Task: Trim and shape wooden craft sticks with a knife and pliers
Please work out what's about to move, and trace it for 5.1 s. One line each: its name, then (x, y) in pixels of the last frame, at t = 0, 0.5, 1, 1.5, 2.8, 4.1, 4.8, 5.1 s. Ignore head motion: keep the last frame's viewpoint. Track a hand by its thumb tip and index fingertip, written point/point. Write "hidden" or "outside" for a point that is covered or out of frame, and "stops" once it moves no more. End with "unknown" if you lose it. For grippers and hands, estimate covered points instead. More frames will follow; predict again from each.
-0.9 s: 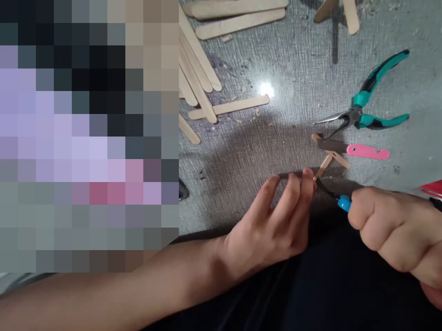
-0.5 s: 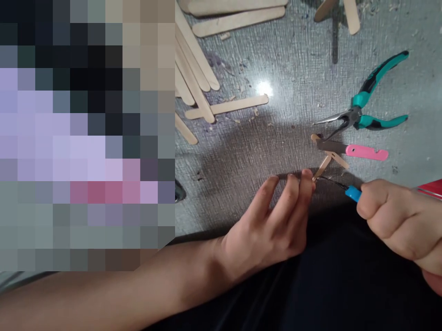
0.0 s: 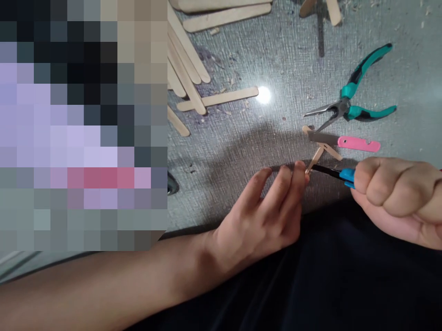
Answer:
blue utility knife: (373, 184) (371, 176) (380, 202) (379, 197) (394, 186) (437, 141) (396, 113) (410, 116)
teal needle-nose pliers: (347, 103) (347, 103) (347, 103) (347, 103) (347, 103) (347, 103) (347, 103) (342, 93)
notched wooden craft stick: (311, 165) (312, 167) (312, 166) (313, 163) (313, 161) (310, 164) (314, 180) (298, 141)
left hand: (298, 196)/(305, 176) (297, 199)/(307, 174) (308, 208)/(306, 175) (308, 209)/(306, 174) (305, 209)/(305, 175) (314, 201)/(301, 176) (293, 172)/(297, 176) (313, 160)/(304, 95)
right hand: outside/(430, 225) outside/(423, 214) unknown

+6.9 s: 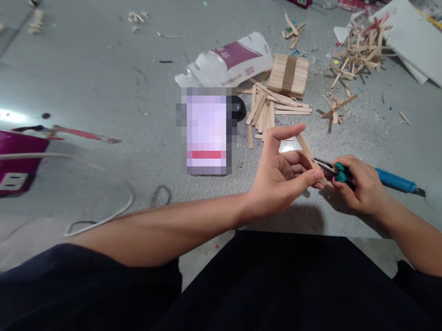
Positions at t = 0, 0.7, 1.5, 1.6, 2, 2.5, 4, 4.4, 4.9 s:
notched wooden craft stick: (311, 160) (314, 165) (312, 163) (315, 168) (316, 173) (317, 174) (316, 177) (315, 178) (313, 175)
left hand: (324, 175)/(301, 131) (322, 150)/(302, 164) (306, 133)/(291, 160) (311, 141)/(299, 166) (318, 150)/(300, 171) (321, 153)/(301, 172) (324, 160)/(305, 175) (328, 163)/(306, 175) (315, 159)/(302, 173)
right hand: (331, 184)/(332, 171) (333, 187)/(334, 173) (337, 178)/(338, 165) (334, 187)/(332, 171) (339, 192)/(331, 175) (339, 193)/(331, 176) (343, 190)/(337, 169) (344, 193)/(335, 174) (339, 191)/(333, 172)

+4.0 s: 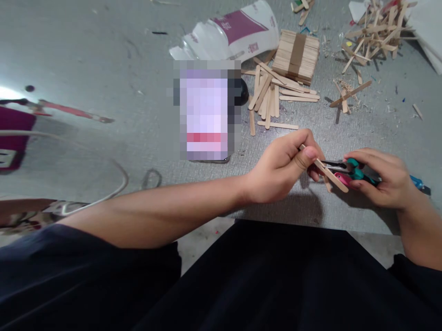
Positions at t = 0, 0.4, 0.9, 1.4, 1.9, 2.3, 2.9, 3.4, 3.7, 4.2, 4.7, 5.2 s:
teal needle-nose pliers: (354, 168) (350, 171) (349, 170) (353, 172) (355, 174) (357, 176) (350, 169) (351, 173) (356, 167) (349, 149) stops
notched wooden craft stick: (324, 168) (323, 170) (319, 167) (320, 167) (323, 171) (311, 170) (327, 168) (330, 167) (324, 160) (324, 143) (318, 134) (318, 133)
left hand: (335, 150)/(311, 166) (340, 154)/(312, 166) (323, 149)/(307, 164) (322, 152)/(308, 165) (333, 152)/(308, 164) (334, 152)/(308, 168) (339, 147)/(311, 164) (338, 147)/(313, 166) (331, 138)/(307, 161) (321, 128)/(309, 147) (318, 124)/(311, 136) (319, 123)/(306, 137)
right hand: (348, 184)/(343, 162) (348, 188)/(341, 168) (343, 185)/(339, 165) (343, 184)/(345, 167) (344, 188)/(345, 171) (347, 190)/(347, 174) (346, 185)/(339, 164) (347, 187)/(339, 171) (346, 178)/(347, 166) (339, 157)/(345, 143) (337, 173)/(343, 174) (323, 183)/(326, 186)

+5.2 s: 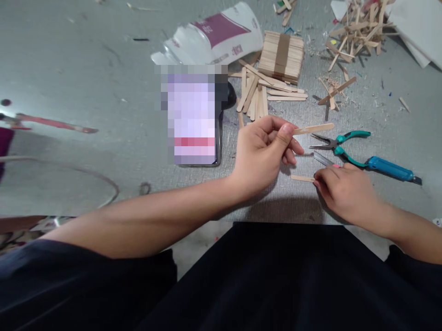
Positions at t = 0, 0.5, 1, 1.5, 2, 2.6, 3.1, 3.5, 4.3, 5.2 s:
notched wooden craft stick: (305, 131) (310, 139) (315, 142) (329, 168) (329, 165) (329, 170) (322, 165) (322, 159) (334, 126) (336, 120)
notched wooden craft stick: (314, 179) (325, 169) (327, 166) (328, 169) (327, 166) (326, 174) (318, 167) (319, 161) (332, 124) (335, 122)
left hand: (305, 120)/(294, 136) (303, 136)/(292, 144) (307, 149)/(300, 153) (315, 183)/(318, 188) (316, 182)/(320, 183) (324, 185)/(325, 175) (316, 174)/(317, 159) (313, 170)/(318, 159) (291, 138)/(300, 126) (274, 128)/(275, 130)
right hand: (317, 180)/(320, 184) (324, 170)/(330, 178) (325, 166)/(331, 176) (326, 176)/(329, 171) (326, 172)/(327, 170) (328, 173)/(326, 174) (322, 172)/(319, 171) (322, 167)/(319, 166) (334, 135)/(330, 130) (345, 132)/(350, 118)

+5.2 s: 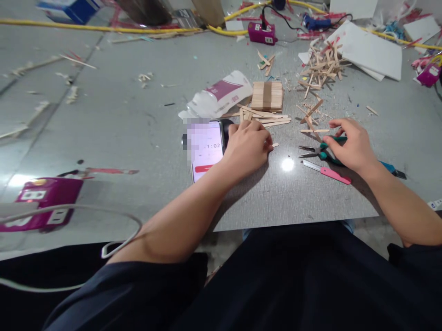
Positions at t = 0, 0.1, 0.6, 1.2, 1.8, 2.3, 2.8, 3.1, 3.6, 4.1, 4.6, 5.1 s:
blue utility knife: (389, 169) (389, 169) (389, 169) (389, 169) (378, 163) (409, 130) (409, 155) (401, 169) (391, 166) (377, 180) (377, 186) (378, 193)
wooden craft stick: (266, 145) (266, 146) (259, 125) (270, 129) (302, 158) (300, 157) (303, 176) (302, 185) (305, 186) stops
left hand: (268, 147)/(269, 149) (267, 147)/(269, 149) (261, 127)/(264, 124) (273, 134)/(272, 139) (299, 160)/(294, 166) (297, 163)/(298, 168) (300, 175)/(301, 175) (298, 184)/(304, 179) (307, 200)/(313, 179) (309, 206)/(315, 178) (311, 208)/(313, 178) (309, 213)/(315, 178)
right hand: (326, 139)/(327, 127) (327, 138)/(327, 127) (328, 139)/(327, 131) (326, 152)/(327, 154) (363, 164)/(369, 148) (388, 127)/(390, 127) (414, 140)/(415, 150) (395, 169)/(416, 155) (431, 154)/(399, 167) (379, 182)/(377, 192) (374, 184)/(369, 197) unknown

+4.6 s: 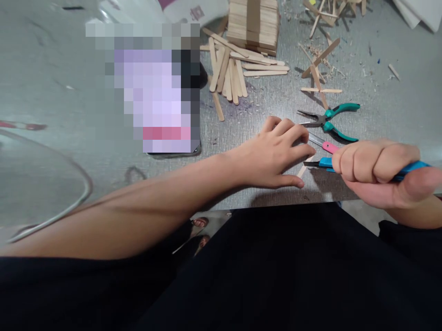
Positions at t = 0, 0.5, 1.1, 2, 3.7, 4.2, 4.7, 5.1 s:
blue utility knife: (376, 168) (374, 175) (372, 183) (372, 195) (367, 176) (366, 181) (364, 188) (334, 196)
wooden craft stick: (305, 166) (303, 168) (303, 169) (303, 169) (301, 166) (305, 157) (308, 162) (308, 162)
left hand: (308, 190)/(312, 154) (304, 195)/(314, 155) (302, 193)/(313, 154) (301, 189)/(313, 154) (300, 186)/(305, 151) (310, 181)/(297, 148) (308, 218)/(300, 215) (313, 233)/(304, 227)

